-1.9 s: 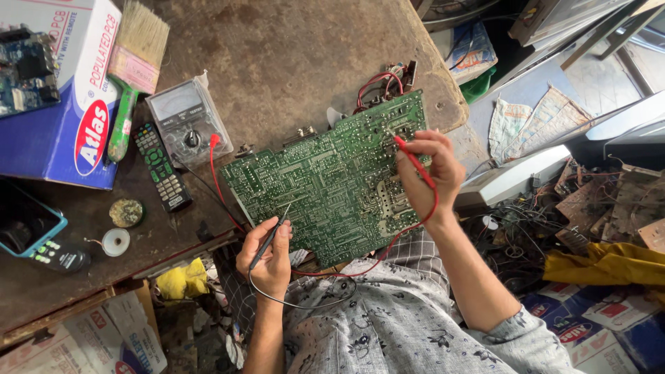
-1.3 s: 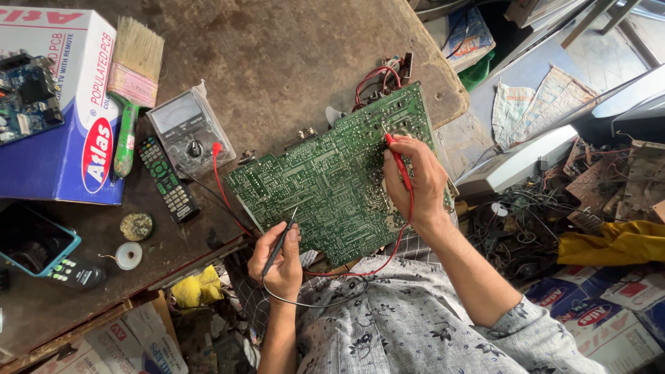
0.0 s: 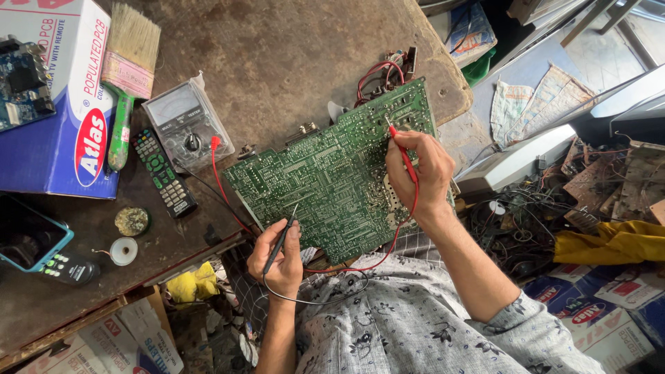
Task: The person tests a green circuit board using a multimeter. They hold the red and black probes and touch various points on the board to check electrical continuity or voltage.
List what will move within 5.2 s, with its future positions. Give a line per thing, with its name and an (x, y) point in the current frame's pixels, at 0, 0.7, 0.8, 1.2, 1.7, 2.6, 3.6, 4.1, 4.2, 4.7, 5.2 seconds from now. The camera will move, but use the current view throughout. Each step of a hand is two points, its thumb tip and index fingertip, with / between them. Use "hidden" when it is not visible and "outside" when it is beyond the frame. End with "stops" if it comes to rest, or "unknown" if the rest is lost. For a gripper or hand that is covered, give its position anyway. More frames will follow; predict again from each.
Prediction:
red multimeter probe: (403, 153) (406, 154) (407, 153) (408, 153) (405, 154) (421, 151) (423, 148) (434, 142) (436, 139) (429, 195) (446, 255)
black multimeter probe: (279, 244) (278, 245) (278, 246) (279, 246) (279, 246) (280, 247) (281, 248) (281, 247) (280, 248) (283, 248) (315, 312)
left hand: (292, 229)/(283, 221) (293, 228)/(284, 220) (294, 228)/(285, 220) (294, 228)/(285, 220) (294, 228)/(285, 220) (294, 228)/(287, 221) (296, 229)/(286, 221) (295, 229)/(286, 221) (295, 229)/(287, 221) (296, 232)/(287, 223) (331, 286)/(331, 280)
right hand: (395, 143)/(401, 141) (397, 142)/(404, 139) (397, 143)/(403, 140) (400, 142)/(404, 139) (399, 143)/(403, 139) (410, 144)/(413, 139) (412, 142)/(416, 136) (424, 134)/(429, 129) (428, 132)/(433, 127) (420, 191)/(427, 181) (434, 252)/(432, 242)

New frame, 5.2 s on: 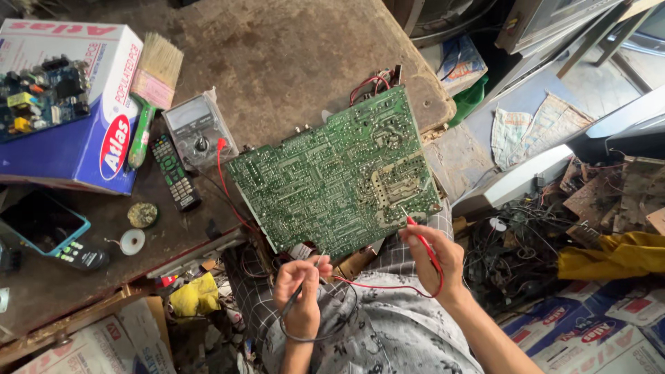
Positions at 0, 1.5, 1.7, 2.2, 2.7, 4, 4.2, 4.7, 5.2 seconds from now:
red multimeter probe: (423, 239) (410, 137) (410, 138) (399, 128) (396, 124) (422, 133) (421, 135) (426, 144) (424, 143)
black multimeter probe: (296, 294) (283, 256) (283, 270) (296, 276) (295, 273) (302, 268) (304, 268) stops
left hand: (312, 270)/(313, 264) (295, 237)/(284, 231) (294, 250)/(286, 246) (307, 257)/(298, 251) (307, 256)/(297, 250) (315, 245)/(304, 241) stops
right hand: (411, 237)/(409, 226) (403, 137)/(408, 129) (403, 137)/(406, 127) (379, 155)/(386, 132) (379, 156)/(385, 135) (413, 129)/(416, 120) (411, 133)/(417, 128) (415, 141)/(421, 138) (413, 140)/(420, 138)

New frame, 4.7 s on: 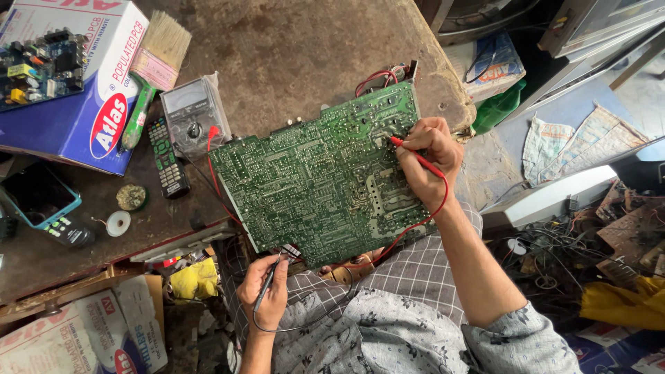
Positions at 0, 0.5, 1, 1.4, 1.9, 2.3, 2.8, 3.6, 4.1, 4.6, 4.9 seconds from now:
red multimeter probe: (415, 155) (413, 153) (413, 147) (410, 142) (404, 138) (401, 135) (395, 138) (403, 138) (403, 132) (405, 139) (405, 138)
right hand: (403, 150)/(409, 147) (401, 148)/(408, 147) (401, 139)/(406, 139) (399, 136)/(403, 132) (394, 133)/(397, 129) (389, 131)/(393, 126) (384, 134)/(386, 128) (394, 132)/(396, 129) stops

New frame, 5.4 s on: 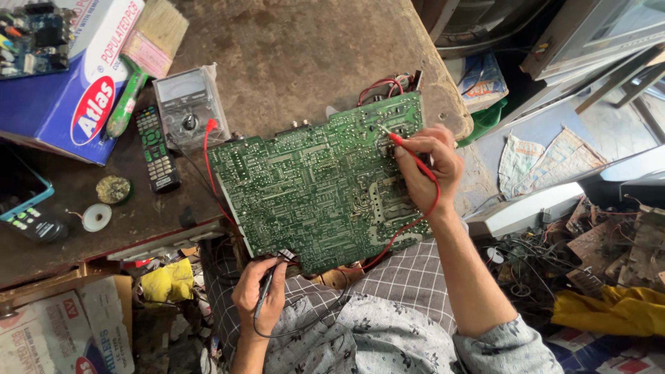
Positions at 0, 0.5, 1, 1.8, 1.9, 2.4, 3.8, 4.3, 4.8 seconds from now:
red multimeter probe: (410, 153) (393, 159) (384, 151) (391, 160) (391, 159) (394, 171) (384, 164) (382, 168) (373, 164)
right hand: (401, 149)/(405, 145) (382, 152)/(385, 147) (376, 151)/(376, 143) (381, 156)/(383, 152) (380, 156)/(382, 151) (385, 162)/(385, 161) (376, 157)/(380, 152) (373, 160)/(377, 156) (364, 157)/(368, 151)

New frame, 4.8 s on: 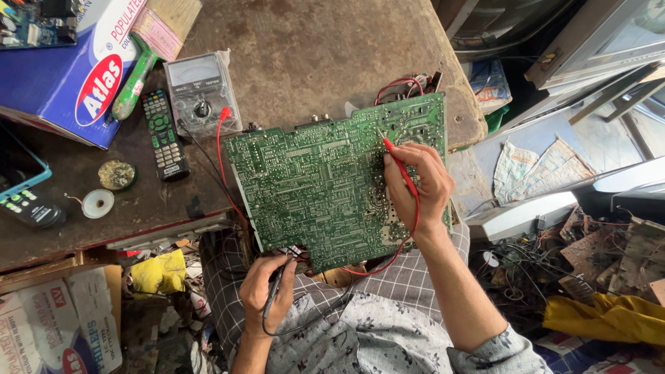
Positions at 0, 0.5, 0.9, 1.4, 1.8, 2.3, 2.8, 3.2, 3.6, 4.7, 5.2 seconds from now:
red multimeter probe: (399, 164) (393, 164) (394, 166) (394, 169) (396, 179) (393, 175) (397, 176) (402, 174) (403, 180) (401, 170) (403, 172)
right hand: (389, 156)/(395, 150) (383, 158)/(389, 151) (387, 159)/(393, 153) (386, 162)/(391, 156) (389, 168)/(394, 166) (385, 166)/(390, 160) (391, 165)/(396, 162) (395, 165)/(399, 160) (396, 168)/(401, 166) (393, 161)/(399, 157) (394, 161)/(399, 158)

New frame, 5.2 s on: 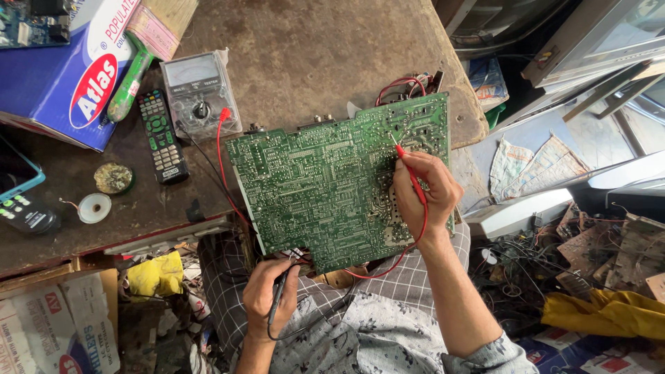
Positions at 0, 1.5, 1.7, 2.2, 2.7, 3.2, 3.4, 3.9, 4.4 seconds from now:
red multimeter probe: (410, 172) (411, 176) (411, 177) (409, 177) (406, 178) (395, 171) (399, 176) (401, 179) (417, 171)
right hand: (401, 161)/(407, 158) (403, 165)/(409, 164) (402, 165)/(408, 162) (401, 165)/(405, 163) (399, 167)/(403, 164) (388, 164)/(390, 158) (389, 167)/(392, 162) (392, 171)/(394, 167) (403, 168)/(403, 161)

